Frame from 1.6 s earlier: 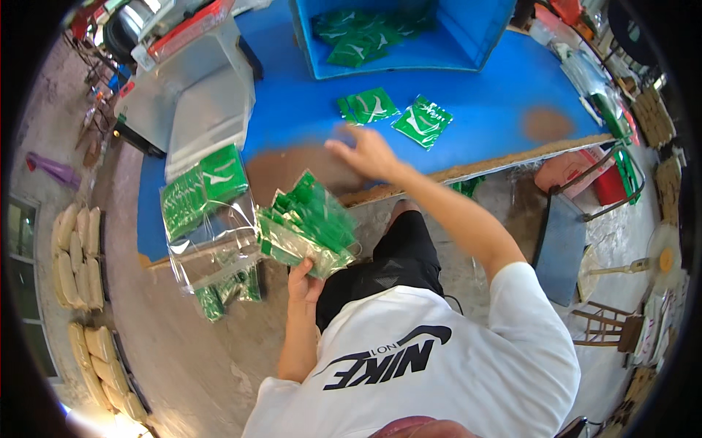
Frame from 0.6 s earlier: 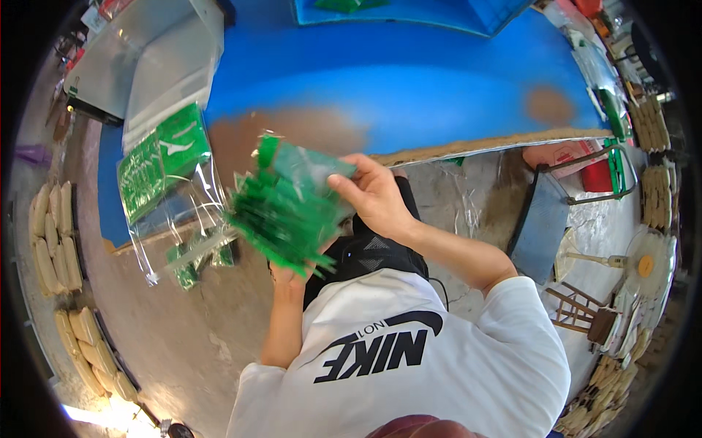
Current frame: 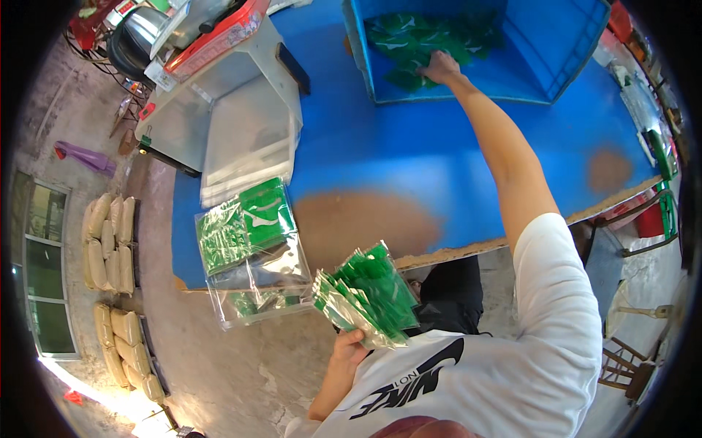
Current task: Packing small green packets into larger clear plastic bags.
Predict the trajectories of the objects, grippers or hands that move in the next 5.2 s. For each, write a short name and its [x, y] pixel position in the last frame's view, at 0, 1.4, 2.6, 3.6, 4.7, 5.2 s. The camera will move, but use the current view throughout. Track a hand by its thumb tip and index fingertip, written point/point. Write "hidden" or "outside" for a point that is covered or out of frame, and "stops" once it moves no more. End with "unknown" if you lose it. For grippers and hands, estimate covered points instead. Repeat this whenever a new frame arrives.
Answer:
stack of green packets: [367, 296] [359, 212] [378, 204] [396, 206] [398, 293] [380, 295]
left hand: [357, 333]/[362, 304] [374, 237]/[325, 179] [391, 243]/[369, 201] [389, 253]/[365, 208] [347, 288]/[340, 250] [245, 292]/[240, 272]
right hand: [418, 65]/[430, 53] [374, 244]/[379, 178] [384, 246]/[395, 191] [391, 233]/[402, 187] [389, 309]/[386, 256] [390, 274]/[381, 257]

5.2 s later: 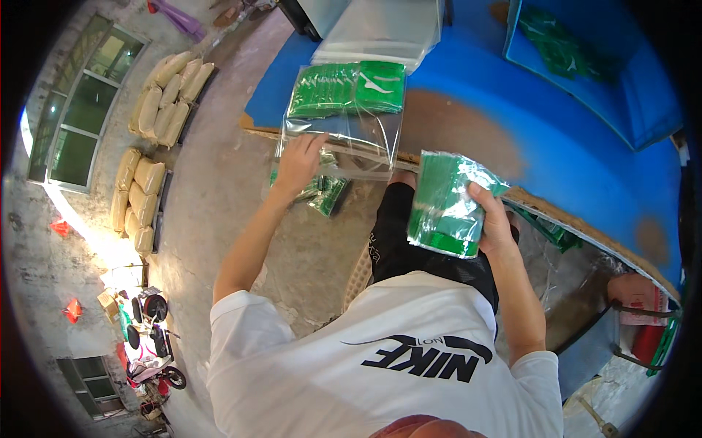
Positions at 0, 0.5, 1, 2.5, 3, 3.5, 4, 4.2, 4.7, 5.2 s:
stack of green packets: [450, 204] [447, 209] [392, 189] [434, 104] [455, 107] [455, 112] [464, 112] [466, 114] hidden hidden
large clear plastic bag of green packets: [344, 113] [341, 114] [369, 104] [421, 121] [446, 132] [443, 139] [451, 141] [457, 145] [454, 149] [452, 150]
left hand: [313, 155]/[322, 131] [323, 149]/[337, 129] [376, 116]/[375, 109] [387, 85]/[387, 83] [414, 114]/[409, 95] [428, 100]/[422, 87] [431, 99]/[430, 91] [441, 103]/[442, 91] [440, 127]/[443, 81] unknown
right hand: [473, 183]/[464, 173] [465, 190]/[460, 178] [394, 163]/[400, 149] [466, 86]/[440, 89] [454, 96]/[423, 93] [476, 107]/[477, 126] [478, 109]/[482, 122] [482, 99]/[487, 122] [478, 139]/[478, 155] [466, 161]/[459, 157]

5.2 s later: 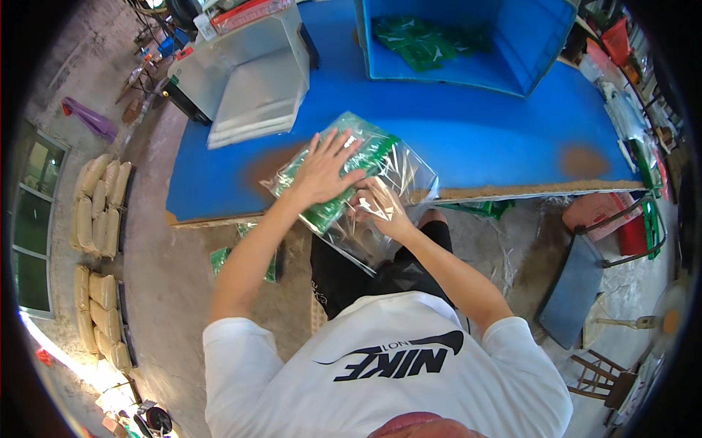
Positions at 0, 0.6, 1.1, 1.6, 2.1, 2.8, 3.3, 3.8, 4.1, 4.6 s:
large clear plastic bag of green packets: [349, 186] [328, 180] [293, 184] [292, 174] [267, 174] stops
pile of loose green packets: [426, 41] [426, 41] [425, 56] [436, 89] [419, 124] [426, 116] [418, 123] [419, 120] [444, 70] [423, 108]
right hand: [365, 190]/[359, 189] [431, 99]/[437, 91] [390, 39]/[406, 22] [402, 65]/[423, 51] [455, 53]/[471, 47] [444, 80]/[451, 74] [432, 89]/[448, 89] [417, 103]/[417, 99] [447, 55]/[449, 46] [426, 86]/[434, 71]

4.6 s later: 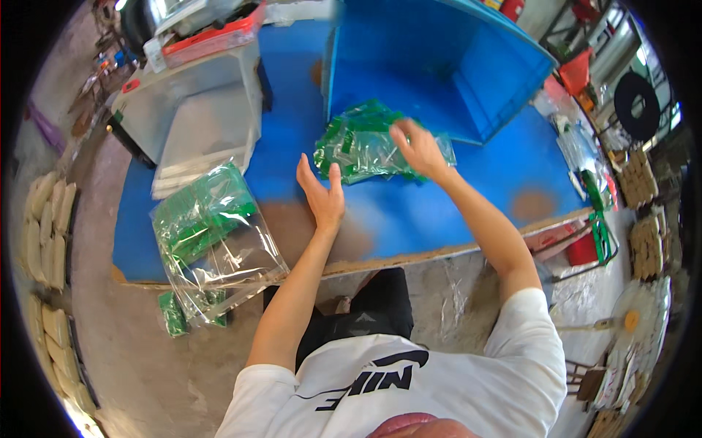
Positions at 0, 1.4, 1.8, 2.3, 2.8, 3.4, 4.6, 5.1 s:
stack of green packets: hidden [318, 255] [320, 264] [309, 272] [349, 313] [325, 270] [306, 276] [303, 274]
left hand: [332, 166]/[301, 156] [317, 281]/[317, 276] [326, 283]/[324, 271] [315, 289]/[313, 276] [332, 319]/[331, 308] [327, 290]/[328, 276] [314, 294]/[315, 278] [310, 292]/[310, 277]
right hand: [388, 137]/[396, 118] [357, 250]/[362, 225] [361, 237]/[361, 227] [352, 236]/[355, 203] [363, 266]/[361, 273] [361, 256]/[353, 238] [340, 251]/[336, 234] [347, 265]/[342, 249]

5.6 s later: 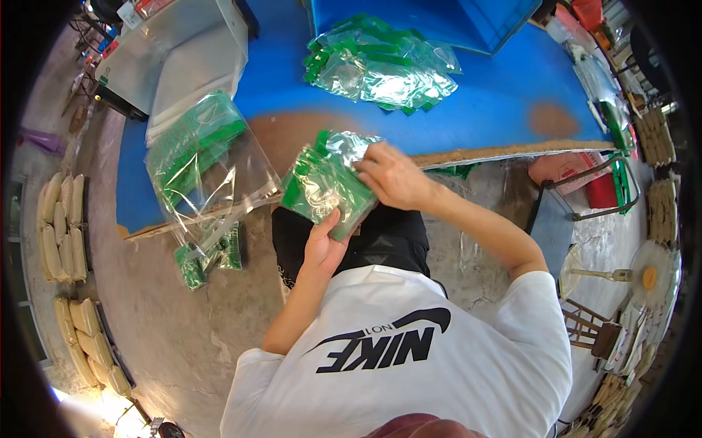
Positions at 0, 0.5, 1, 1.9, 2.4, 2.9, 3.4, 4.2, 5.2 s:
stack of green packets: [329, 188] [329, 182] [314, 190] [312, 191] [328, 196] [320, 200] [308, 188] [298, 182] [356, 238]
left hand: [334, 210]/[337, 193] [333, 205]/[338, 189] [313, 211]/[316, 196] [323, 216]/[314, 194] [316, 229]/[326, 208] [313, 230]/[319, 209] [306, 215]/[305, 198] [294, 226]/[304, 201] [328, 255]/[339, 226]
right hand: [366, 178]/[365, 160] [369, 171]/[363, 160] [341, 129]/[339, 104] [348, 162]/[346, 152] [357, 151]/[355, 137] [410, 127]/[417, 118] [358, 136]/[357, 122] [338, 156]/[338, 153] [353, 201]/[349, 197]

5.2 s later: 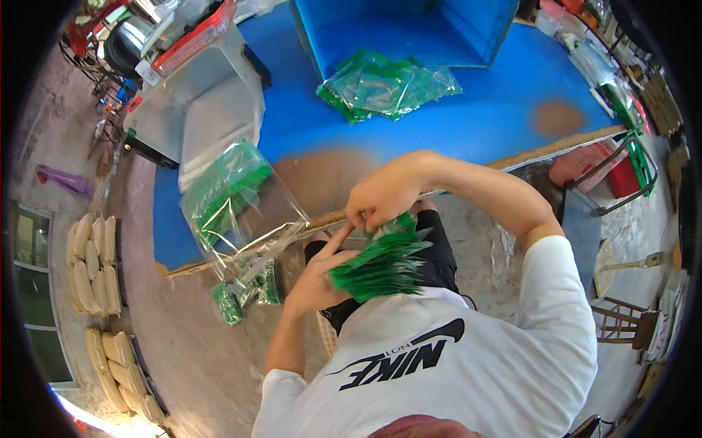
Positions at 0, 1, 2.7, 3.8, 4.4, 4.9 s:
stack of green packets: [381, 263] [354, 217] [327, 167] [333, 225] [329, 229] [334, 224]
left hand: [356, 281]/[364, 254] [311, 233]/[345, 224] [351, 191]/[339, 170] [335, 252]/[331, 233] [327, 260]/[336, 235] [332, 257]/[342, 231]
right hand: [373, 229]/[370, 226] [344, 174]/[344, 178] [353, 185]/[342, 141] [353, 157]/[352, 136] [374, 197]/[365, 180] [377, 201]/[363, 186]

